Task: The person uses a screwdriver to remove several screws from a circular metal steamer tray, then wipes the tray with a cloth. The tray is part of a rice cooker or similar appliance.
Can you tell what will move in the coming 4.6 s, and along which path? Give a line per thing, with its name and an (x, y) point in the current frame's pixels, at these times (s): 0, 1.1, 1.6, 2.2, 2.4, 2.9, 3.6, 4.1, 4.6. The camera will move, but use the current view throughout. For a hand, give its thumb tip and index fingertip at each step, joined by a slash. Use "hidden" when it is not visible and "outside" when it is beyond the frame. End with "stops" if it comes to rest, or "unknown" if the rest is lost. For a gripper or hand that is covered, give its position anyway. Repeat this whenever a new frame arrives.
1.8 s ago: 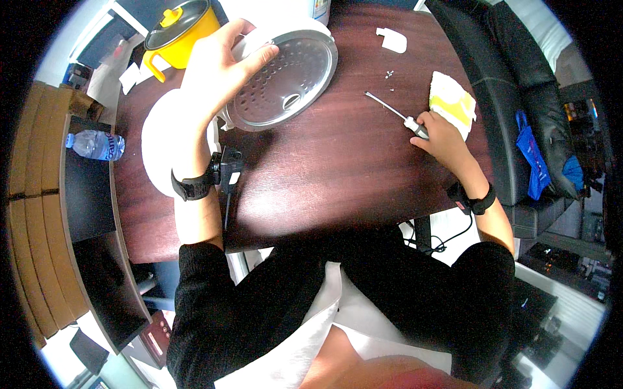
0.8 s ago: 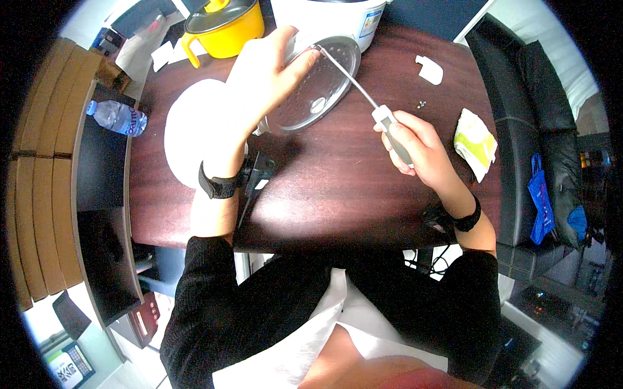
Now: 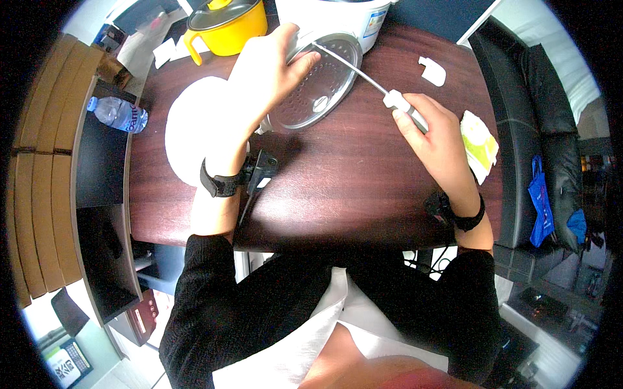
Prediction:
round perforated metal steamer tray: (311, 83) (315, 83) (316, 83) (321, 85) (322, 86) (319, 86) (321, 85) stops
screwdriver with grey and white handle: (388, 95) (397, 90) (376, 107) (378, 116) (377, 118) (395, 90) (383, 115) (397, 94) (379, 116)
right hand: (397, 113)/(401, 103) (398, 108)/(403, 98) (379, 117)/(375, 120) (384, 120)/(374, 145) (383, 122)/(372, 145) (393, 105)/(402, 87) (389, 110)/(384, 149) (394, 107)/(403, 103) (383, 117)/(380, 147)

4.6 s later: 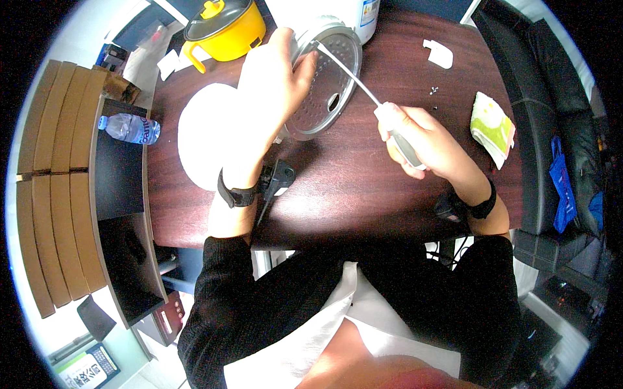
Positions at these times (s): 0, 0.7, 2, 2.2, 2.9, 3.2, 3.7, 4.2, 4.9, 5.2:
screwdriver with grey and white handle: (380, 106) (379, 102) (396, 75) (384, 93) (381, 98) (380, 99) (380, 99) (403, 76) (389, 84) (394, 84)
right hand: (386, 106)/(387, 137) (389, 101)/(386, 134) (398, 89)/(406, 80) (392, 97)/(392, 115) (395, 93)/(390, 129) (394, 94)/(390, 130) (394, 93)/(390, 130) (406, 89)/(413, 82) (394, 95)/(399, 100) (401, 92)/(406, 99)

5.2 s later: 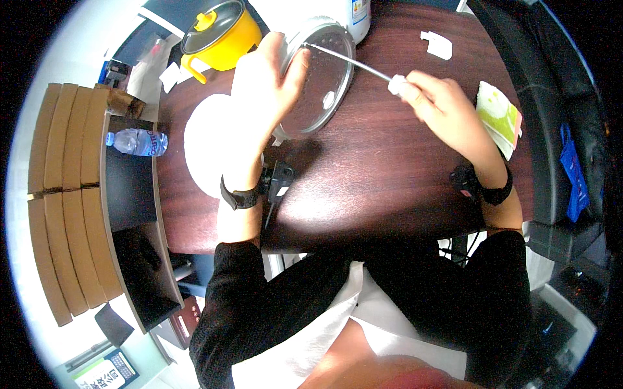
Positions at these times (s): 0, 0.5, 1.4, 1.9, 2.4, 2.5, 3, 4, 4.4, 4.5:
screwdriver with grey and white handle: (391, 81) (378, 101) (378, 96) (382, 92) (381, 100) (382, 101) (385, 91) (383, 98) (395, 82) (389, 92)
right hand: (398, 88)/(405, 96) (393, 93)/(386, 131) (387, 94)/(391, 122) (393, 91)/(395, 123) (389, 96)/(393, 133) (386, 102)/(393, 130) (391, 94)/(401, 119) (390, 98)/(397, 130) (397, 96)/(410, 99) (394, 97)/(404, 114)

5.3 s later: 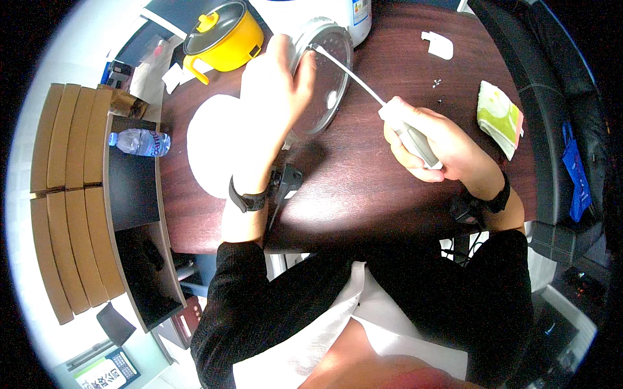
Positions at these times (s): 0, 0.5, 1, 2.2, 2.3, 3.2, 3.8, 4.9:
screwdriver with grey and white handle: (385, 106) (394, 82) (381, 102) (399, 78) (400, 75) (387, 93) (396, 80) (391, 94)
right hand: (394, 97)/(397, 145) (394, 98)/(410, 96) (392, 94)/(393, 138) (398, 92)/(416, 89) (400, 90)/(418, 86) (398, 88)/(402, 128) (395, 92)/(410, 95) (401, 86)/(409, 130)

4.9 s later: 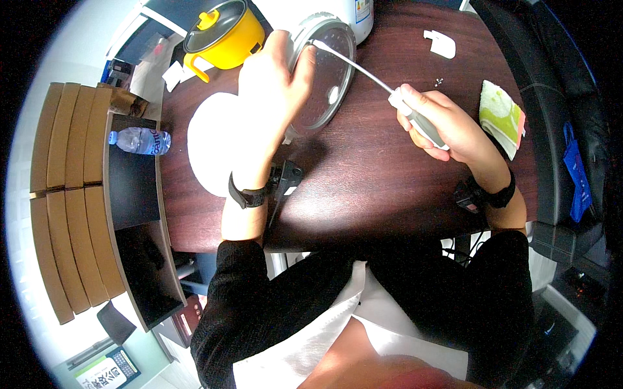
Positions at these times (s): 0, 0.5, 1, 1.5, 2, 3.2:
screwdriver with grey and white handle: (393, 93) (392, 93) (393, 93) (392, 95) (406, 68) (398, 149)
right hand: (403, 85)/(411, 129) (402, 85)/(409, 129) (404, 83)/(409, 128) (402, 85)/(405, 131) (406, 86)/(421, 72) (317, 42)/(327, 43)

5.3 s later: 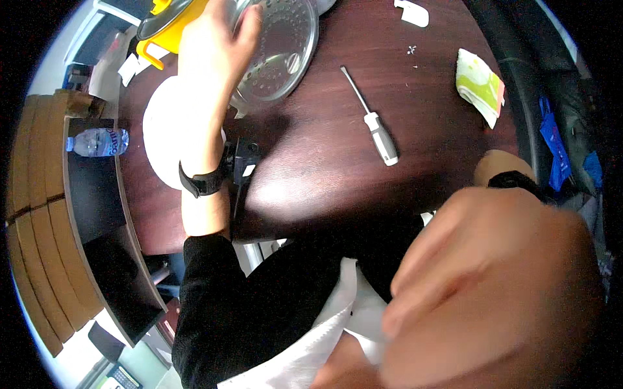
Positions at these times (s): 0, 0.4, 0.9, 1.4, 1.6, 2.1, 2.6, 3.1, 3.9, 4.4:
round perforated metal steamer tray: (274, 49) (271, 42) (259, 47) (278, 75) (283, 94) (320, 102) stops
screwdriver with grey and white handle: (371, 117) (371, 117) (371, 117) (387, 119) (415, 121) (451, 112) (421, 97) stops
left hand: (252, 12)/(224, 9) (259, 8)/(232, 6) (225, 18)/(204, 16) (214, 76)/(217, 79) (230, 87)/(232, 91) (274, 93)/(261, 110) (274, 99)/(259, 104) (273, 102)/(261, 107) (276, 99)/(264, 97) (274, 98)/(264, 97)
right hand: (439, 381)/(456, 330) (488, 362)/(499, 315) (375, 77)/(396, 89) (395, 139)/(411, 134) (422, 143)/(435, 137) (458, 130)/(470, 125) (349, 61)/(369, 63) (351, 61)/(359, 56) stops

